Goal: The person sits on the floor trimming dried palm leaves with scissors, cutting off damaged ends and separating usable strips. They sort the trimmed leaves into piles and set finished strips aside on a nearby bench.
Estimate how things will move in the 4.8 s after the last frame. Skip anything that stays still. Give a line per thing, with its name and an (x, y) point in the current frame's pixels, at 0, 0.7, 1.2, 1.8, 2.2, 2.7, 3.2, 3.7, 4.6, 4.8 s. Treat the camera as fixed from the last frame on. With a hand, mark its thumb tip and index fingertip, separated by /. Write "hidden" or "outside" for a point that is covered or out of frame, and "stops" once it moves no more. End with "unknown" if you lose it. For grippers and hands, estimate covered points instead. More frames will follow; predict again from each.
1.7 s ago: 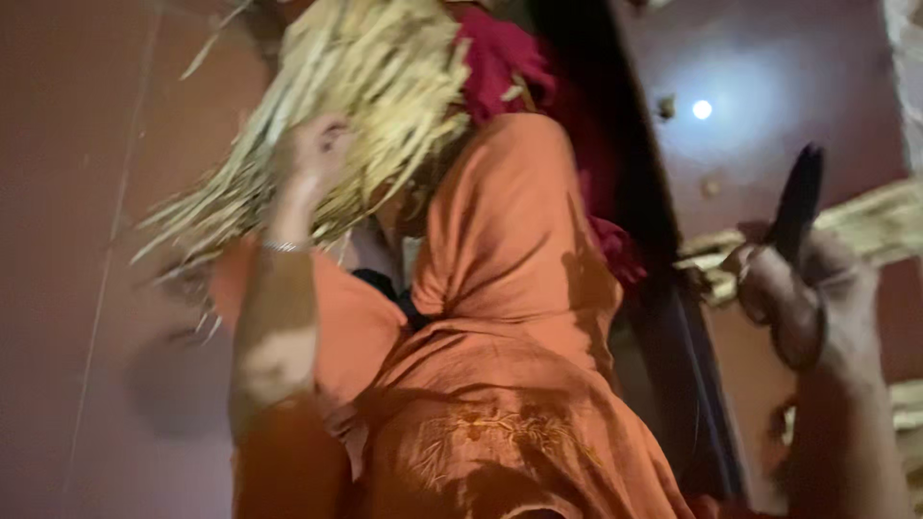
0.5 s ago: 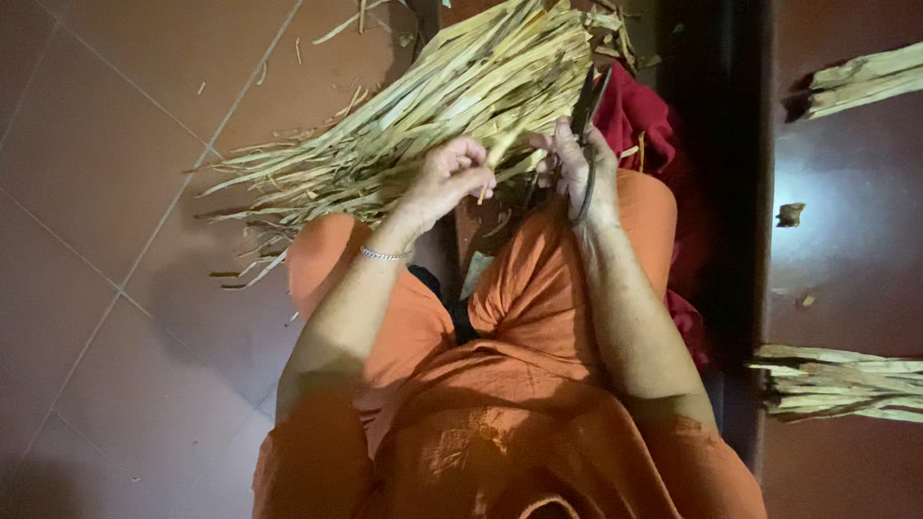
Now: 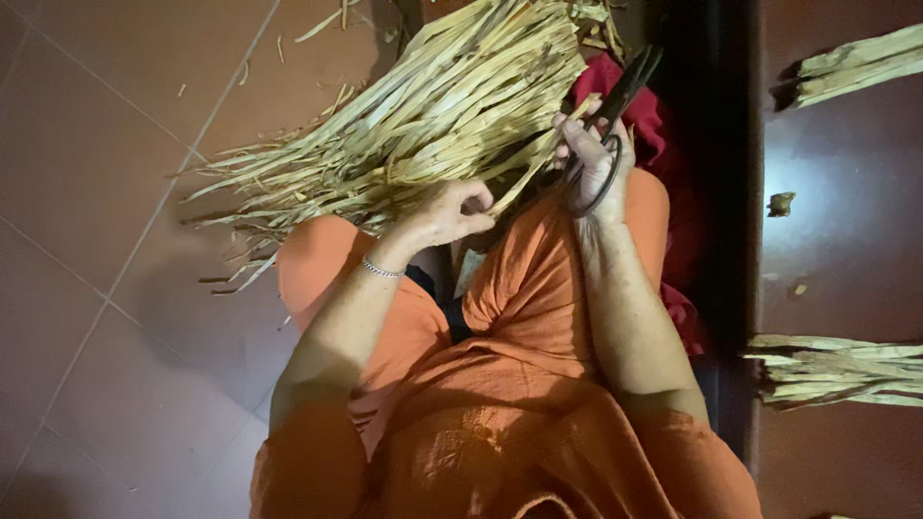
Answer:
black metal scissors: (606, 127) (659, 182) (653, 175) (648, 165) (644, 162) (639, 158) (609, 142) (609, 133) (523, 171) (511, 179)
small bunch of dried palm leaf strips: (526, 176) (566, 236) (549, 240) (544, 232) (546, 230) (541, 227) (522, 223) (528, 196) (459, 188) (456, 190)
left hand: (491, 220)/(488, 206) (512, 183)/(514, 179) (469, 211)/(466, 209) (454, 148)/(446, 150) (462, 175)/(453, 179) (467, 163)/(466, 161) (459, 172)/(467, 158) (501, 220)/(503, 204) (479, 139)/(479, 149) (481, 142)/(475, 158)
right hand: (572, 122)/(589, 110) (631, 181)/(640, 171) (626, 174)/(636, 166) (624, 161)/(633, 150) (619, 159)/(632, 140) (613, 156)/(624, 140) (575, 143)/(584, 129) (560, 152)/(573, 128) (521, 166)/(501, 159) (511, 178)/(490, 167)

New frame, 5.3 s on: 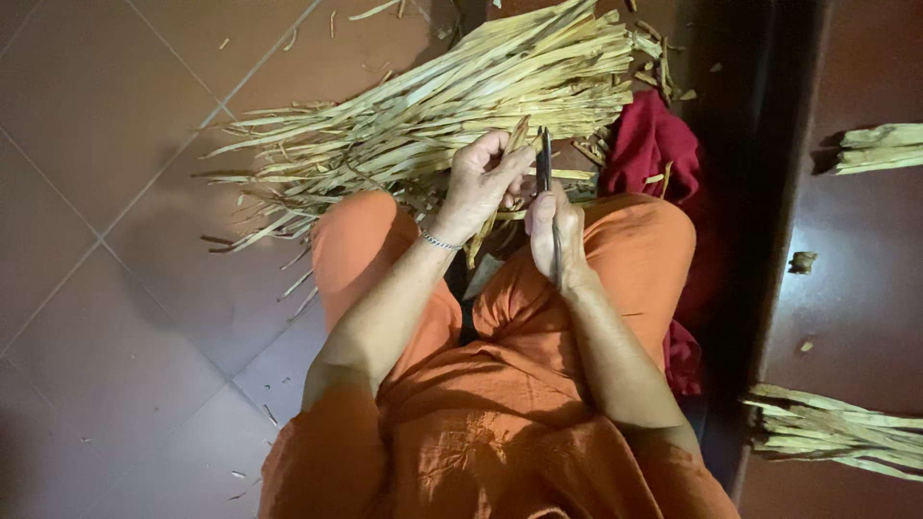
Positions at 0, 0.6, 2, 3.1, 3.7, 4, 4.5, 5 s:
black metal scissors: (547, 192) (564, 179) (703, 186) (553, 187) (546, 194) (545, 193) (546, 193) (558, 187)
small bunch of dried palm leaf strips: (496, 192) (499, 193) (459, 148) (486, 179) (487, 188) (488, 184) (495, 186) (496, 189)
left hand: (529, 153)/(517, 169) (514, 148)/(542, 151) (496, 149)/(490, 116) (525, 156)/(517, 156) (530, 166)/(522, 158) (526, 156)/(520, 158) (532, 156)/(529, 156) (530, 165)/(521, 175)
right hand: (546, 193)/(528, 197) (574, 170)/(539, 171) (774, 199)/(702, 160) (548, 184)/(535, 183) (536, 197)/(536, 176) (535, 197)/(537, 169) (540, 197)/(534, 192) (565, 187)/(537, 189)

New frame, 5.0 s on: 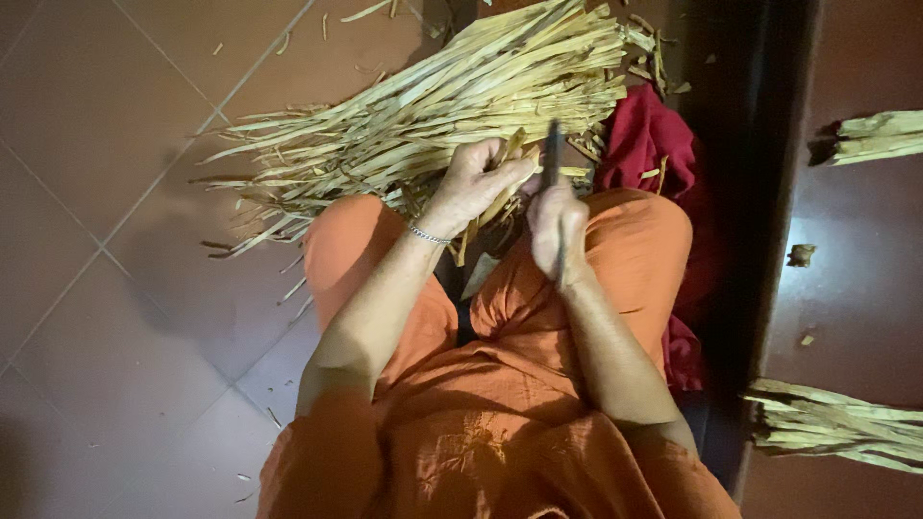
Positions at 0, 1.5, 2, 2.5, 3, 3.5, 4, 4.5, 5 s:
black metal scissors: (552, 185) (681, 171) (674, 168) (672, 166) (658, 161) (638, 150) (561, 155) (522, 180) (522, 180)
small bunch of dried palm leaf strips: (490, 187) (360, 147) (406, 112) (495, 111) (474, 117) (464, 133) (481, 146) (459, 160) (464, 161)
left hand: (524, 162)/(515, 173) (343, 86)/(362, 99) (416, 97)/(425, 73) (506, 110)/(511, 97) (486, 128)/(496, 101) (498, 146)/(485, 142) (514, 149)/(511, 137) (496, 142)/(495, 135) (502, 147)/(495, 149)
right hand: (559, 184)/(532, 187) (729, 178)/(668, 146) (725, 173)/(660, 146) (716, 169)/(654, 147) (695, 159)/(639, 143) (612, 137)/(613, 130) (513, 164)/(546, 130) (506, 181)/(507, 157) (515, 180)/(511, 173)

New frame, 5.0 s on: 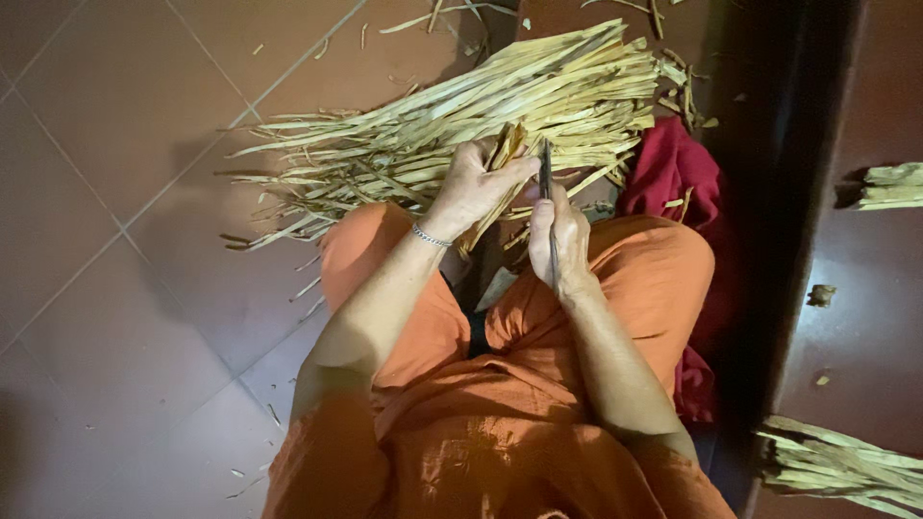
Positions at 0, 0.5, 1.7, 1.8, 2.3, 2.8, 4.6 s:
black metal scissors: (548, 199) (549, 196) (703, 191) (668, 183) (611, 199) (534, 204) (529, 167)
small bunch of dried palm leaf strips: (493, 176) (495, 184) (552, 173) (541, 180) (524, 181) (459, 160) hidden
left hand: (531, 165)/(525, 167) (532, 177)/(520, 172) (568, 186)/(556, 188) (563, 194)/(553, 192) (555, 187)/(551, 181) (495, 160)/(500, 151) unknown
right hand: (542, 198)/(538, 191) (548, 197)/(539, 198) (682, 169)/(691, 161) (630, 176)/(657, 158) (559, 193)/(592, 172) (522, 207)/(509, 176) (507, 165)/(520, 128)

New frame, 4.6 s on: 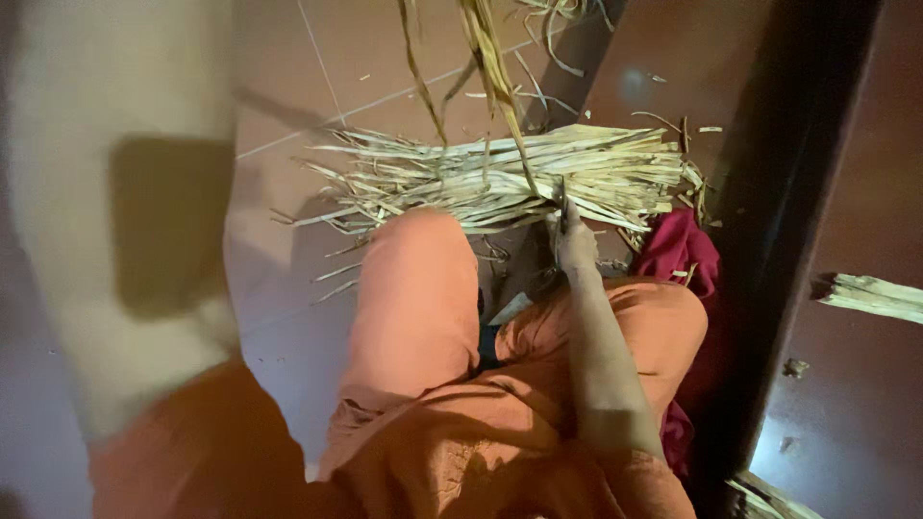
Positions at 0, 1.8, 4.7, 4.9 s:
black metal scissors: (564, 219) (528, 140) hidden (601, 180)
small bunch of dried palm leaf strips: hidden (575, 14) (364, 107) (389, 207)
right hand: (547, 212)/(564, 188) (598, 144)/(521, 125) (534, 193)/(528, 186) (554, 205)/(545, 189)

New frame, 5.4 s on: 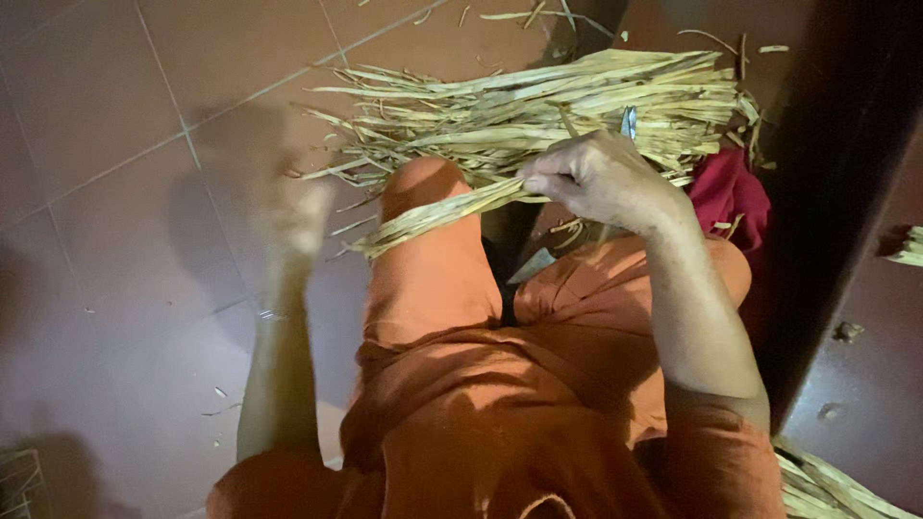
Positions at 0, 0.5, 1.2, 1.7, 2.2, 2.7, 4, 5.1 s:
black metal scissors: (629, 130) (629, 130) (638, 160) (601, 177) (602, 166) (616, 187) (575, 190) (584, 198)
small bunch of dried palm leaf strips: (476, 202) (495, 155) (475, 132) (472, 126) (485, 142) (475, 137) (482, 153) (485, 157)
left hand: (331, 191)/(276, 156) (529, 166)/(529, 154) (492, 103)/(514, 127) (485, 102)/(511, 127) (509, 126)/(516, 154) (501, 130)/(498, 129) (513, 144)/(505, 153) (529, 153)/(519, 153)
right hand: (529, 186)/(522, 175) (662, 99)/(675, 90) (607, 176)/(636, 159) (574, 197)/(560, 166) (562, 189)/(572, 158) (602, 207)/(548, 181) (563, 199)/(520, 179) (582, 200)/(517, 197)

